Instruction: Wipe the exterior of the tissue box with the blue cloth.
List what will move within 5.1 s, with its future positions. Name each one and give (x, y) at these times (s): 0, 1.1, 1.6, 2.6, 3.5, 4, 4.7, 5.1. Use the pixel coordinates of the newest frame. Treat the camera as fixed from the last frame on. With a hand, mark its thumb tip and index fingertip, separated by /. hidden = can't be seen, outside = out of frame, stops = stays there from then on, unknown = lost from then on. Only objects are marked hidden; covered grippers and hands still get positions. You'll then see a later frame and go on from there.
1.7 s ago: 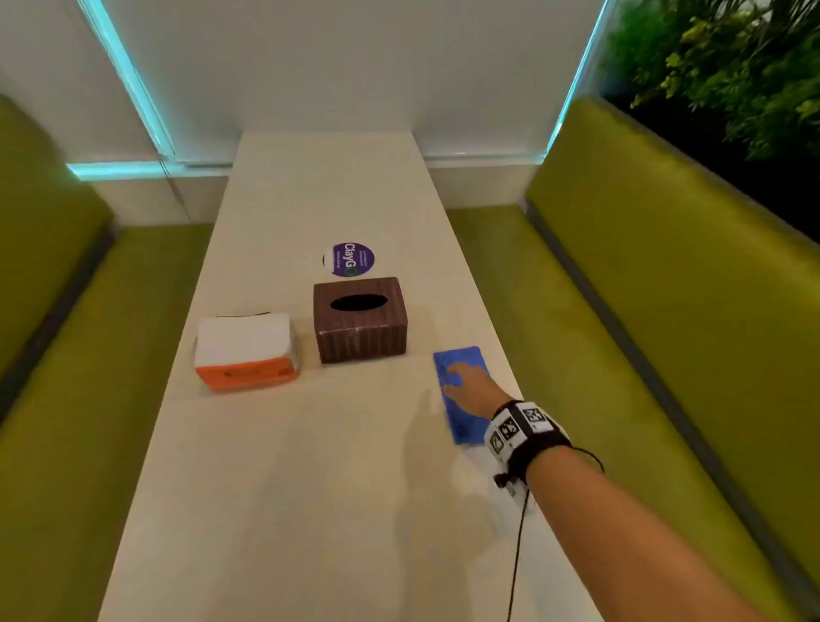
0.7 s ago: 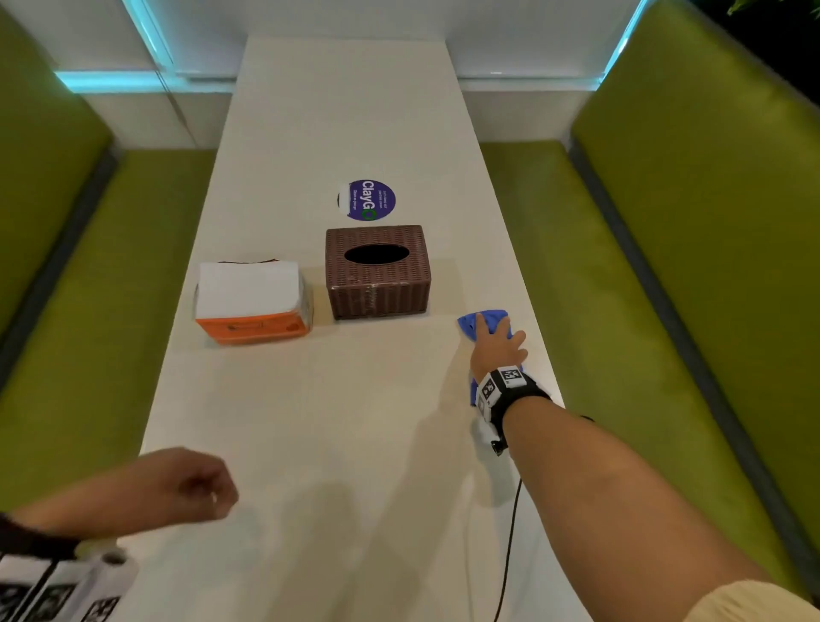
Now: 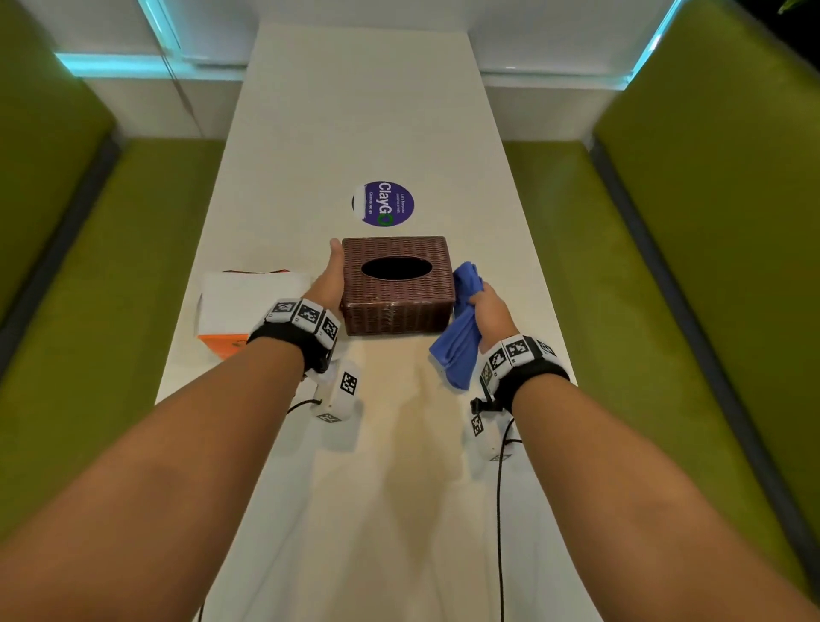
brown woven tissue box: (397, 285) (426, 334) (396, 334) (400, 324) (419, 305) (419, 304) stops
blue cloth: (460, 328) (508, 369) (425, 321) (428, 324) (465, 319) (459, 324) (441, 347) (434, 340)
left hand: (333, 235)/(373, 263) (405, 382)/(365, 309) (397, 372)/(365, 301) (397, 335)/(363, 302) (406, 302)/(394, 300) (407, 298)/(397, 308) (406, 301)/(397, 319) (400, 303)/(388, 318)
right hand: (469, 298)/(458, 286) (507, 342)/(497, 344) (406, 297)/(408, 261) (433, 294)/(420, 274) (478, 342)/(468, 296) (467, 342)/(459, 300) (459, 368)/(448, 315) (452, 355)/(439, 305)

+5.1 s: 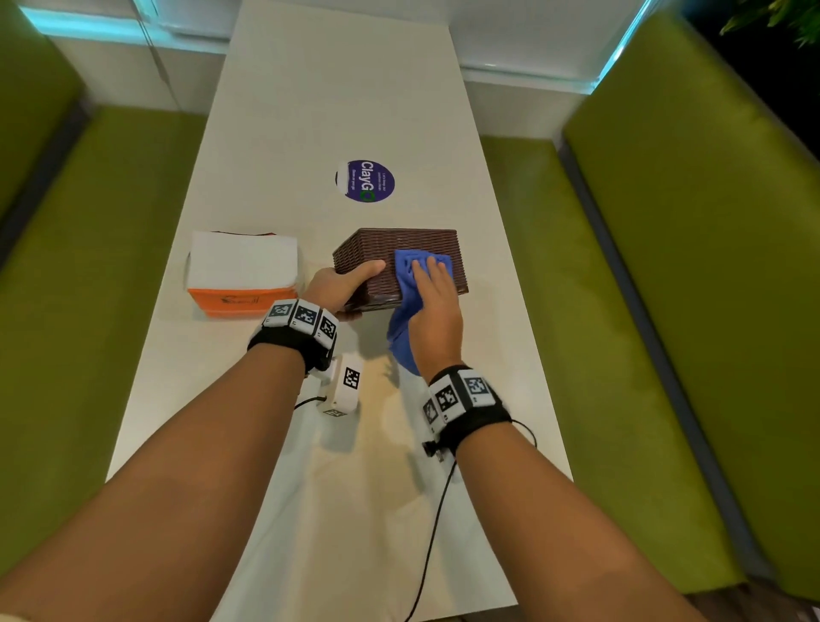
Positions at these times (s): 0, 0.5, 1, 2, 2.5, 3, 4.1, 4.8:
blue cloth: (411, 299) (420, 265) (440, 268) (436, 266) (442, 280) (476, 277) (428, 275) (431, 272)
brown tissue box base panel: hidden hidden hidden (382, 307) (377, 312) (406, 305) hidden hidden
left hand: (382, 264)/(370, 280) (377, 267)/(364, 284) (378, 260)/(367, 276) (375, 257)/(368, 285) (363, 261)/(364, 290) (362, 269)/(372, 276) (415, 255)/(375, 252) (395, 254)/(372, 251)
right hand: (428, 312)/(417, 267) (431, 234)/(427, 209) (458, 239)/(470, 214) (449, 246)/(465, 225) (455, 248)/(442, 257) (479, 249)/(471, 258) (438, 250)/(455, 219) (447, 244)/(454, 212)

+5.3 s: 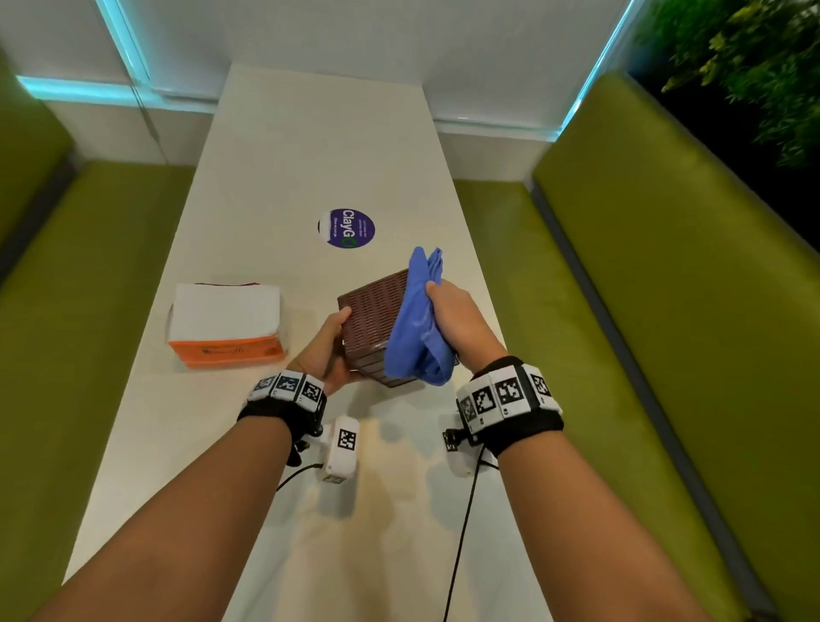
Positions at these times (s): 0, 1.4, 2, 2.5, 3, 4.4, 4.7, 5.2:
brown woven tissue box: (379, 326) (383, 332) (382, 331) (391, 340) (396, 328) (377, 337) (380, 338) (394, 335)
blue cloth: (419, 321) (427, 336) (414, 335) (441, 344) (464, 341) (407, 334) (410, 331) (437, 336)
left hand: (350, 308)/(373, 322) (377, 301)/(364, 334) (384, 299)/(370, 334) (380, 308)/(376, 340) (354, 315)/(371, 327) (386, 312)/(370, 326) (385, 313)/(373, 328) (384, 301)/(367, 322)
right hand: (428, 285)/(418, 299) (440, 312)/(453, 291) (423, 315)/(434, 284) (453, 316)/(446, 289) (470, 311)/(463, 318) (421, 301)/(426, 273) (420, 300)/(424, 275) (452, 301)/(446, 313)

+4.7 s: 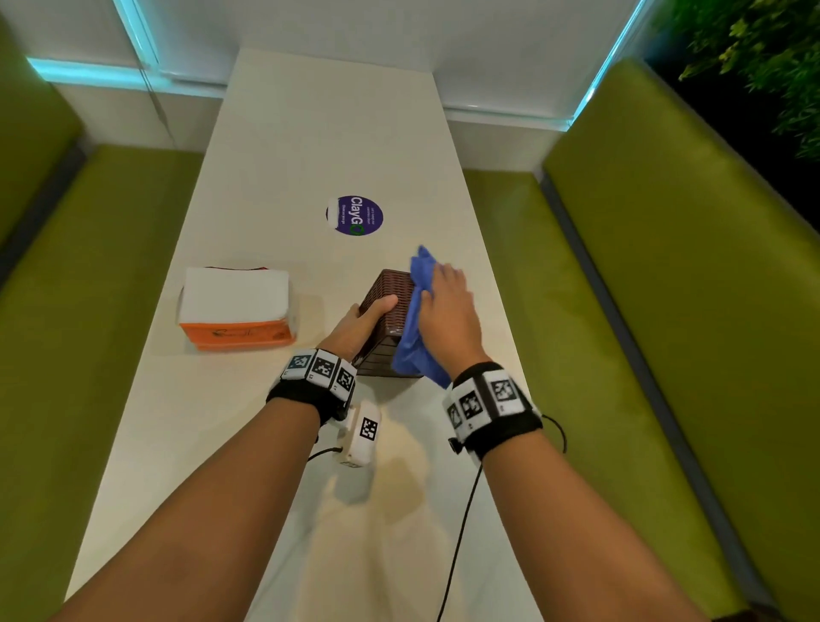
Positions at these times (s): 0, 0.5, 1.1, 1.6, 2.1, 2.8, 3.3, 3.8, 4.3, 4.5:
brown woven tissue box: (387, 324) (401, 322) (413, 327) (409, 343) (408, 343) (396, 349) (391, 353) (397, 350) (393, 340) (386, 340)
blue cloth: (418, 318) (444, 324) (486, 343) (484, 339) (474, 329) (431, 321) (400, 323) (394, 342) (440, 316) (405, 325)
left hand: (392, 300)/(380, 315) (393, 287)/(375, 308) (387, 327)/(365, 315) (373, 355)/(390, 326) (381, 362)/(375, 306) (388, 377)/(364, 297) (390, 382)/(372, 301) (381, 380)/(370, 297) (377, 369)/(372, 292) (381, 367)/(378, 295)
right hand: (428, 286)/(433, 262) (460, 289)/(453, 301) (475, 295)/(458, 309) (482, 310)/(442, 323) (459, 302)/(450, 310) (414, 304)/(423, 292) (393, 310)/(384, 290) (395, 341)/(367, 329) (425, 277)/(428, 251) (380, 304)/(389, 277)

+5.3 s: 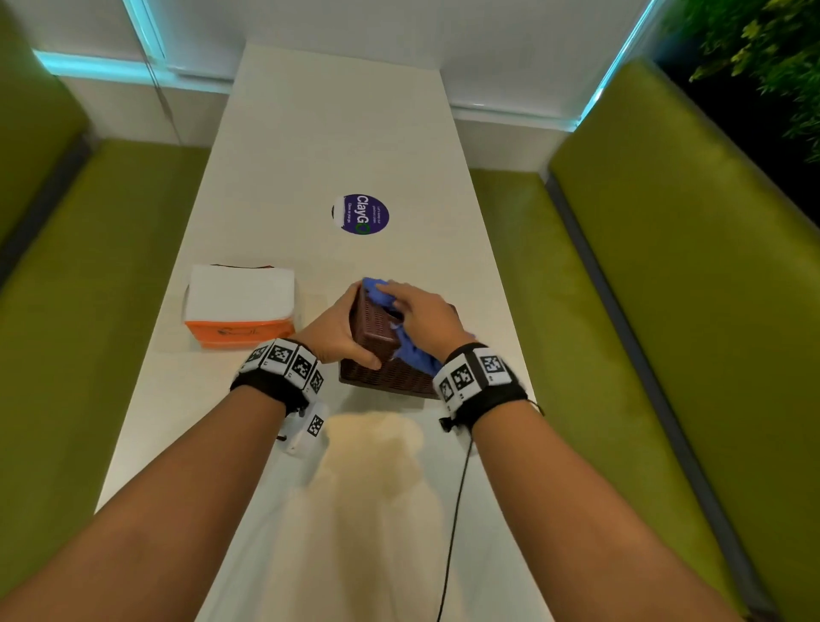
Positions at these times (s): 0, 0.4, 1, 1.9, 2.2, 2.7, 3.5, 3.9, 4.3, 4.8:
brown woven tissue box: (388, 344) (407, 339) (403, 339) (410, 303) (421, 294) (423, 323) (400, 348) (387, 345) (385, 343) (379, 341)
blue cloth: (402, 328) (459, 337) (437, 333) (469, 368) (477, 350) (489, 361) (475, 357) (431, 321) (429, 324) (389, 306)
brown tissue box base panel: hidden hidden hidden (410, 341) (420, 321) (423, 333) (400, 339) (387, 337) (384, 334) (376, 332)
left hand: (379, 367)/(384, 293) (391, 364)/(389, 288) (382, 362)/(386, 296) (382, 290)/(383, 300) (405, 289)/(367, 235) (385, 377)/(392, 259) (381, 394)/(363, 301) (368, 393)/(357, 309) (363, 389)/(355, 305) (360, 381)/(352, 305)
right hand: (402, 317)/(380, 287) (466, 312)/(460, 318) (431, 310)/(411, 297) (472, 295)/(442, 312) (482, 276)/(443, 311) (472, 295)/(441, 334) (468, 330)/(461, 335) (422, 319)/(433, 293) (429, 317)/(421, 289) (394, 315)/(372, 287)

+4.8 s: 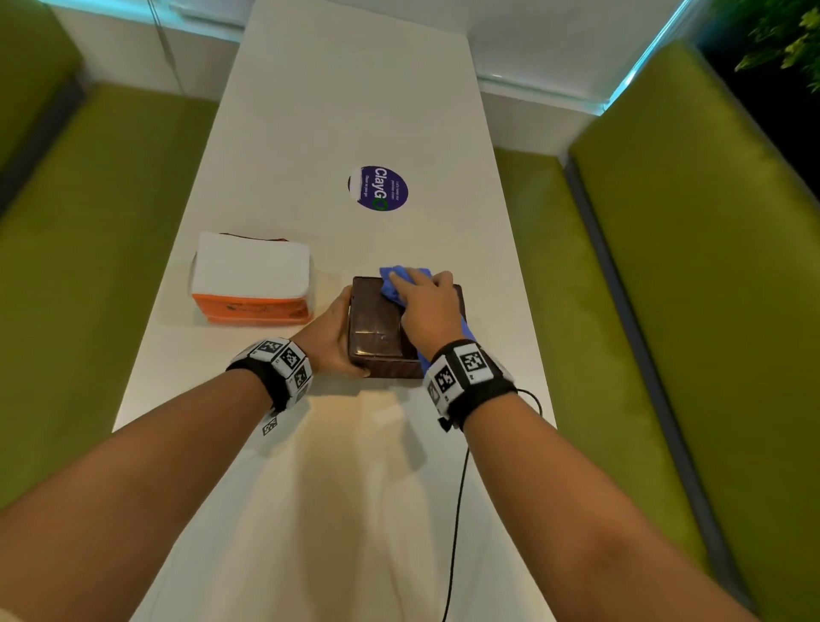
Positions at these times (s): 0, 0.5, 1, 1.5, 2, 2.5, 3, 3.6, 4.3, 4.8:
brown woven tissue box: (397, 328) (401, 328) (398, 326) (392, 323) (390, 324) (403, 326) (405, 323) (398, 293) (396, 279) (387, 278)
blue cloth: (410, 292) (372, 304) (412, 335) (409, 328) (360, 305) (361, 299) (377, 311) (468, 297) (453, 281) (453, 281)
orange and white tissue pack: (251, 278) (251, 278) (251, 278) (251, 278) (251, 278) (251, 278) (251, 278) (244, 271) (240, 264) (237, 263)
brown tissue box base panel: (395, 319) (404, 318) (398, 317) (392, 315) (390, 315) (404, 318) (405, 317) (398, 283) (396, 269) (388, 268)
left hand: (378, 371)/(370, 287) (375, 371)/(361, 291) (375, 370)/(368, 290) (375, 369)/(361, 288) (370, 369)/(364, 291) (374, 371)/(368, 287) (373, 371)/(371, 289) (368, 334)/(358, 256) (367, 319)/(361, 246) (362, 320)/(349, 243)
right hand: (415, 302)/(392, 271) (379, 309)/(352, 285) (440, 351)/(414, 317) (454, 313)/(441, 273) (398, 295)/(377, 255) (381, 322)/(364, 276) (393, 341)/(378, 289) (493, 300)/(479, 279) (476, 288)/(478, 289) (361, 318)/(354, 227)

